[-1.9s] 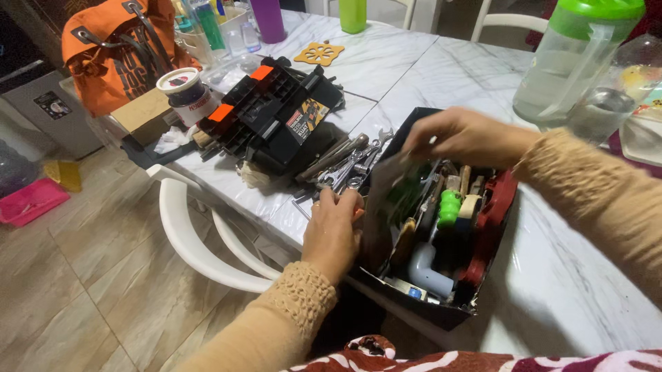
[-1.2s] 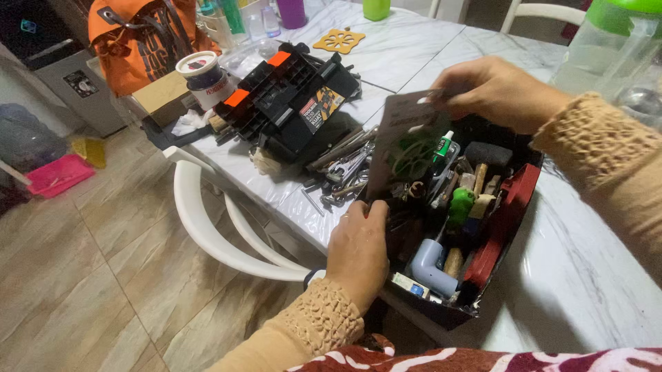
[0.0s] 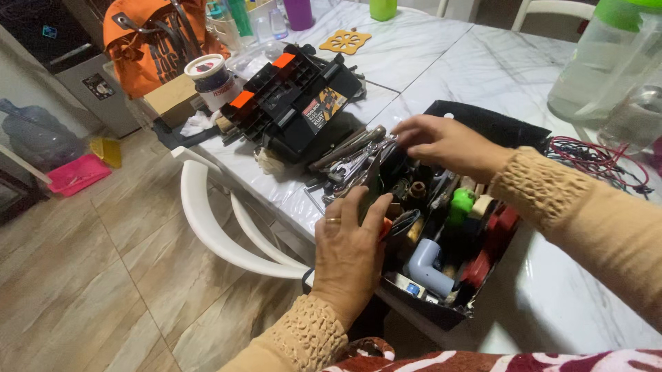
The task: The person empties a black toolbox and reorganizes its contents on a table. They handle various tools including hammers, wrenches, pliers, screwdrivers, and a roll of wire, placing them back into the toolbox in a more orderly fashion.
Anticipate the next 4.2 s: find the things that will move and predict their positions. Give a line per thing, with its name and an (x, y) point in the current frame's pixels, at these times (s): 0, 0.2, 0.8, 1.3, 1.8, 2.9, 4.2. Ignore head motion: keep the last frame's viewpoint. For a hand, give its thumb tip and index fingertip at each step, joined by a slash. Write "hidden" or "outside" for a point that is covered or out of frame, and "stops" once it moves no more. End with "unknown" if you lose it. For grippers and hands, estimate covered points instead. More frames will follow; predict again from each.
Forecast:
flat card package with green print: (368, 182) (362, 176) (366, 173) (358, 192) stops
bundle of red and black wires: (590, 163) (590, 163) (590, 163) outside outside (514, 208) (366, 176)
left hand: (377, 241)/(383, 196) (366, 234)/(373, 196) (410, 234)/(401, 185) (487, 241)/(504, 233) (589, 178)/(539, 160) (496, 200)/(491, 206) (366, 147)/(393, 167)
right hand: (405, 155)/(389, 136) (461, 145)/(447, 136) (583, 198)/(626, 162) (651, 187)/(661, 187) (632, 206)/(605, 191) (558, 194)/(538, 186) (403, 179)/(399, 177)

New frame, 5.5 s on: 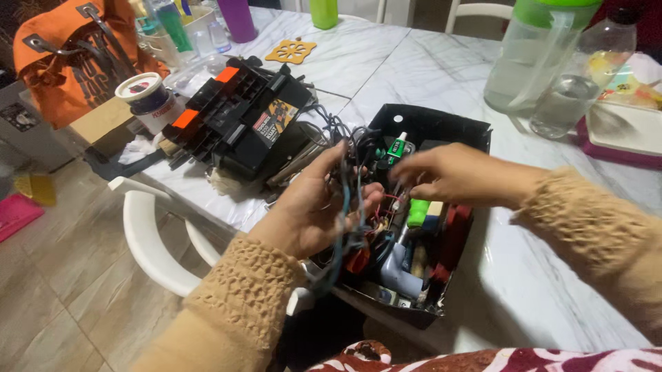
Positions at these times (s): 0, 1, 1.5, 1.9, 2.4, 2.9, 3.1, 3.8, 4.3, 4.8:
bundle of red and black wires: (355, 184) (474, 135) (385, 178) (357, 186) (357, 188) (370, 195) (382, 202) (427, 228) stops
large open black box of tools: (409, 212) (409, 212) (409, 212) (409, 212) (409, 212) (409, 212) (409, 212) (409, 212) (398, 214) (439, 222)
left hand: (336, 144)/(361, 172) (426, 222)/(405, 208) (390, 255)/(372, 245) (383, 253)/(371, 242) (374, 236)/(370, 231) (389, 200)/(354, 187) (390, 241)/(365, 206) (374, 198)/(334, 154) (351, 180)/(344, 189) (403, 190)/(384, 200)
right hand: (413, 195)/(398, 176) (480, 152)/(481, 166) (407, 177)/(410, 147) (381, 190)/(371, 165) (376, 199)/(381, 188) (386, 196)/(383, 191) (376, 198)/(378, 203) (486, 188)/(510, 171) (461, 234)/(457, 232) (507, 244)/(494, 229)

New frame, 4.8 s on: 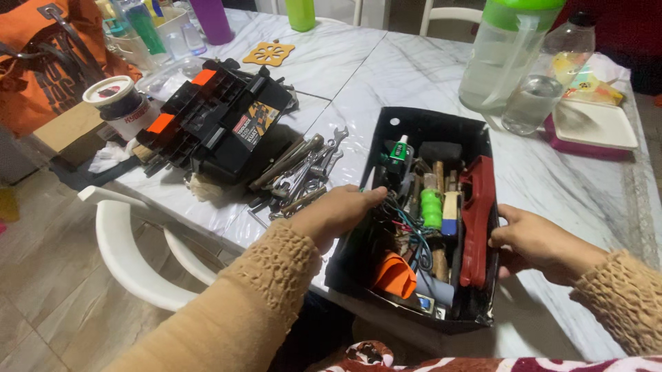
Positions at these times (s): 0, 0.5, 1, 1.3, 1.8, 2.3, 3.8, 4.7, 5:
large open black box of tools: (419, 219) (443, 220) (481, 199) stops
black toolbox with orange latches: (219, 122) (219, 122) (219, 122) (219, 122) (219, 122) (210, 135) (206, 133) (175, 128) (175, 125)
rusty ratchet wrench: (295, 159) (295, 159) (295, 159) (295, 159) (295, 159) (295, 159) (295, 159) (293, 155) (246, 123)
left hand: (383, 190)/(365, 200) (385, 191)/(361, 189) (299, 194)/(296, 178) (273, 179)/(267, 137) (170, 127)/(232, 132) (139, 139)/(193, 144) (159, 138)/(170, 142) (142, 135)/(162, 143) (139, 130)/(164, 139)
right hand: (484, 235)/(471, 221) (527, 227)/(525, 216) (423, 173)/(428, 166) (280, 147)/(265, 162) (192, 149)/(197, 130) (229, 152)/(266, 150) (239, 160)/(240, 177) (299, 173)/(309, 188) (283, 133)/(276, 141)

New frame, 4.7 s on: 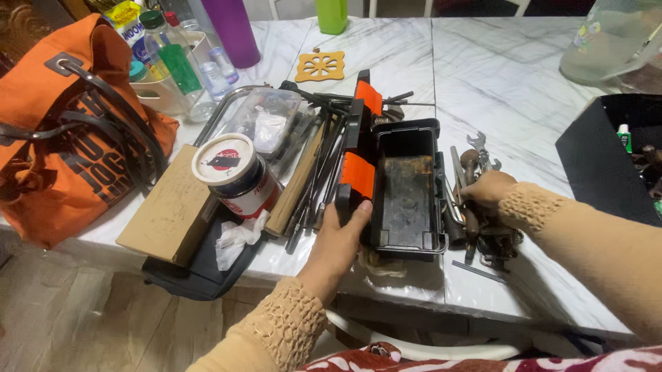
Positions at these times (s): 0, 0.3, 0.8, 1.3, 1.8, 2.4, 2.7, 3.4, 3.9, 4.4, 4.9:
rusty ratchet wrench: (471, 176) (483, 153) (386, 191) (383, 199) stops
dark metal tube tool: hidden (452, 216) hidden hidden hidden (444, 199) (451, 200) (473, 162) (422, 194) (410, 202) (403, 201)
left hand: (367, 203)/(355, 203) (363, 198)/(357, 197) (356, 187)/(348, 190) (345, 200)/(344, 201) (335, 195)/(341, 198) (333, 195)/(332, 206) (336, 193)/(329, 204) (350, 194)/(355, 203) (368, 202)/(371, 209) (372, 200)/(373, 211) (370, 202)/(357, 214)
right hand: (459, 193)/(480, 208) (489, 154)/(487, 166) (383, 187)/(391, 202) (384, 205)/(387, 220) (429, 161)/(420, 167) (447, 234)/(466, 215) (457, 232)/(477, 215) (488, 178)/(485, 189) (446, 208)/(449, 217) (415, 225)/(426, 235) (414, 237)/(428, 238)

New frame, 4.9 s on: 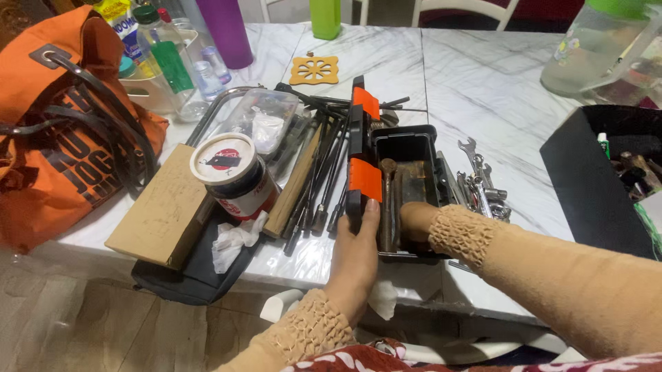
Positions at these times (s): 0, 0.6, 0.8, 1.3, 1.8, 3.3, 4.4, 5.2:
black toolbox with orange latches: (395, 186) (394, 183) (386, 184) (384, 182) (379, 183) (385, 185) (389, 188) (392, 187)
large silver hex key: (450, 180) (450, 180) (452, 181) (455, 185) (468, 184) (402, 183) (401, 188) (404, 160)
left hand: (372, 205)/(356, 217) (368, 201)/(344, 216) (344, 196)/(336, 211) (342, 191)/(346, 198) (336, 189)/(345, 200) (345, 201)/(333, 221) (358, 202)/(351, 215) (355, 200)/(353, 210)
right hand: (406, 242)/(420, 244) (399, 215)/(410, 221) (444, 170)/(436, 175) (461, 217)/(473, 227) (487, 203)/(485, 211) (427, 220)/(436, 221) (403, 222)/(389, 214) (413, 139)/(410, 147)

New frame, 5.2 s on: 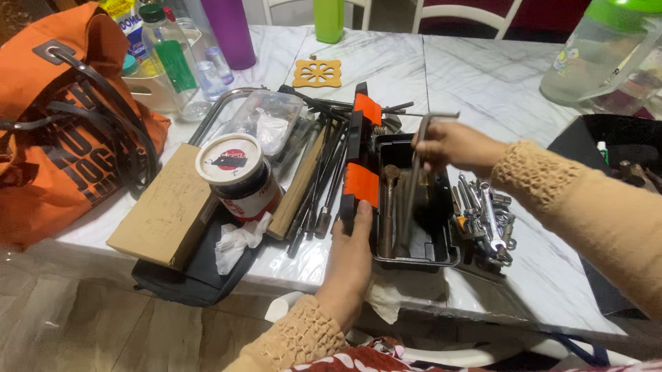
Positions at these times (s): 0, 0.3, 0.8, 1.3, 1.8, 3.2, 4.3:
large silver hex key: (416, 165) (411, 191) (410, 193) (410, 195) (409, 196) (410, 209) (410, 209)
slim silver hex key: (459, 207) (459, 207) (459, 207) (459, 207) (459, 207) (459, 207) (488, 131)
left hand: (362, 205)/(357, 214) (361, 204)/(352, 217) (369, 205)/(357, 219) (374, 207)/(348, 221) (369, 208)/(347, 222) (350, 197)/(347, 210) (348, 194)/(345, 203)
right hand: (417, 144)/(414, 152) (413, 178)/(421, 187) (405, 186)/(418, 188) (402, 184)/(415, 192) (407, 198)/(416, 213) (483, 179)/(481, 185) (513, 147)/(507, 158)

